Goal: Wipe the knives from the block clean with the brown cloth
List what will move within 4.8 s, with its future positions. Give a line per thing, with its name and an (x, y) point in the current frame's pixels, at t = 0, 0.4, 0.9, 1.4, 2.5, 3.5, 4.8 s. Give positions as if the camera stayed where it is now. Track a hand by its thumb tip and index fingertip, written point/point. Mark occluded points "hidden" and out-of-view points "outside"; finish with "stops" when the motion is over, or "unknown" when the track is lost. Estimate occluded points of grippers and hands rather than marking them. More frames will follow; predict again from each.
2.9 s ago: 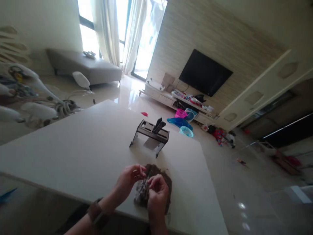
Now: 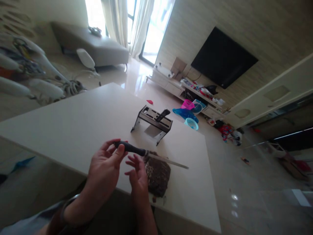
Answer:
black-handled honing steel: (151, 155) (168, 172) (161, 157) (155, 147) (154, 144) (167, 162) (165, 159)
brown cloth: (156, 174) (156, 174) (156, 174) (156, 174) (149, 174) (160, 164) (159, 164)
left hand: (126, 144)/(118, 141) (143, 163)/(141, 159) (135, 174)/(140, 166) (137, 174)/(139, 168) (145, 165)/(134, 173) (146, 183)/(146, 183) (144, 189)/(140, 189)
right hand: (130, 170)/(131, 156) (147, 163)/(146, 155) (137, 169)/(138, 161) (137, 168)/(136, 160) (158, 176)/(159, 175) (165, 170)/(162, 167) (155, 174)/(159, 167)

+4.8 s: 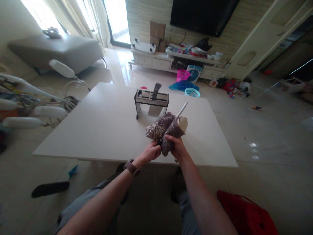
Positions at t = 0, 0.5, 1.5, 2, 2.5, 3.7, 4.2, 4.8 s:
left hand: (162, 149)/(159, 150) (159, 147)/(152, 151) (159, 147)/(151, 151) (157, 149)/(151, 152) (161, 147)/(157, 150) (159, 142)/(157, 146) (157, 142)/(157, 146) (156, 141)/(156, 143)
right hand: (166, 136)/(168, 131) (171, 136)/(166, 134) (161, 134)/(165, 131) (164, 134)/(166, 130) (167, 131)/(170, 126) (165, 132)/(170, 127) (166, 133)/(170, 128) (167, 131)/(172, 126)

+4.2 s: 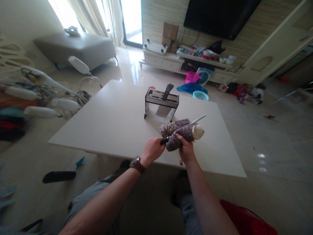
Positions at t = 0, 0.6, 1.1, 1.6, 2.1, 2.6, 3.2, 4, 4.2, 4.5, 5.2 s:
black-handled honing steel: (181, 129) (183, 130) (180, 130) (180, 131) (182, 133) (181, 132) (181, 132) (181, 133) (182, 133) stops

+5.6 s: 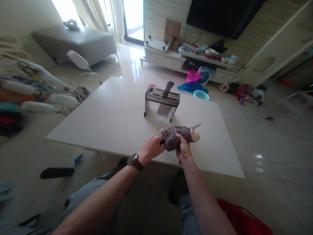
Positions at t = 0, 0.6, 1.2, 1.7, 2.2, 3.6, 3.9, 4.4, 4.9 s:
black-handled honing steel: (179, 134) (176, 137) (178, 136) (180, 134) (182, 137) (197, 145) (196, 149) (190, 143) (182, 132)
brown cloth: (179, 136) (199, 134) (189, 134) (180, 135) (182, 137) (193, 147) (192, 153) (190, 150) (184, 133)
left hand: (165, 144)/(163, 145) (157, 140)/(156, 143) (162, 143)/(160, 145) (166, 143)/(162, 147) (168, 145)/(165, 147) (174, 153)/(172, 154) (172, 157)/(170, 159) (168, 156)/(168, 156) (161, 144)/(157, 147)
right hand: (176, 133)/(178, 130) (198, 131)/(200, 129) (188, 131)/(189, 129) (179, 131)/(181, 129) (181, 133)/(182, 132) (187, 146)/(194, 139) (185, 152)/(193, 143) (186, 147)/(190, 140) (179, 133)/(184, 128)

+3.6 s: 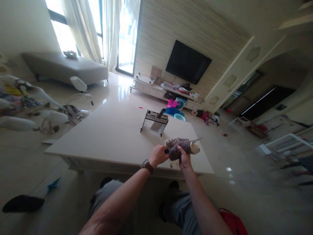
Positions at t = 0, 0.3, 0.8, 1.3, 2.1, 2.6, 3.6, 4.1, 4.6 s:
black-handled honing steel: (182, 146) (182, 148) (178, 146) (172, 140) (171, 140) (171, 144) (173, 142) (167, 147) (166, 142)
brown cloth: (180, 147) (180, 150) (179, 149) (174, 140) (171, 142) (173, 143) (172, 144) (184, 143) (185, 143)
left hand: (169, 153)/(167, 155) (168, 156)/(166, 158) (165, 155)/(164, 157) (159, 149)/(156, 153) (159, 150)/(158, 152) (159, 151)/(157, 155) (161, 152)/(161, 155) (154, 153)/(152, 157) (152, 149)/(151, 153)
right hand: (177, 146)/(180, 142) (177, 149)/(180, 145) (177, 146)/(178, 143) (171, 139)/(173, 137) (169, 140)/(171, 138) (172, 140)/(173, 139) (170, 142)/(171, 141) (182, 140)/(186, 141) (182, 139)/(184, 139)

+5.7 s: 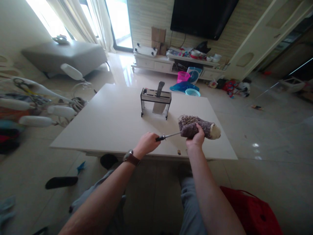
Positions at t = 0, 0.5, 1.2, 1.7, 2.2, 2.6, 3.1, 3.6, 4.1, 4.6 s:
black-handled honing steel: (176, 134) (171, 123) (177, 128) (171, 132) (171, 122) (179, 126) (173, 131) (171, 127) (178, 125) (177, 126)
brown cloth: (197, 127) (194, 125) (178, 127) (197, 128) (185, 126) (176, 128) (188, 127) (196, 127) (177, 128) (174, 129)
left hand: (159, 140)/(158, 144) (158, 135)/(156, 141) (160, 138)/(159, 142) (152, 137)/(151, 139) (156, 133)/(154, 138) (162, 137)/(162, 139) (157, 138)/(156, 141) (155, 136)/(153, 141) (164, 139)/(165, 141) (163, 140)/(163, 143)
right hand: (196, 123)/(198, 122) (191, 122)/(193, 120) (175, 125)/(180, 122) (194, 124)/(199, 124) (181, 125)/(184, 122) (171, 128)/(175, 125) (184, 125)/(189, 122) (192, 123)/(197, 122) (172, 128)/(175, 124) (168, 132)/(172, 127)

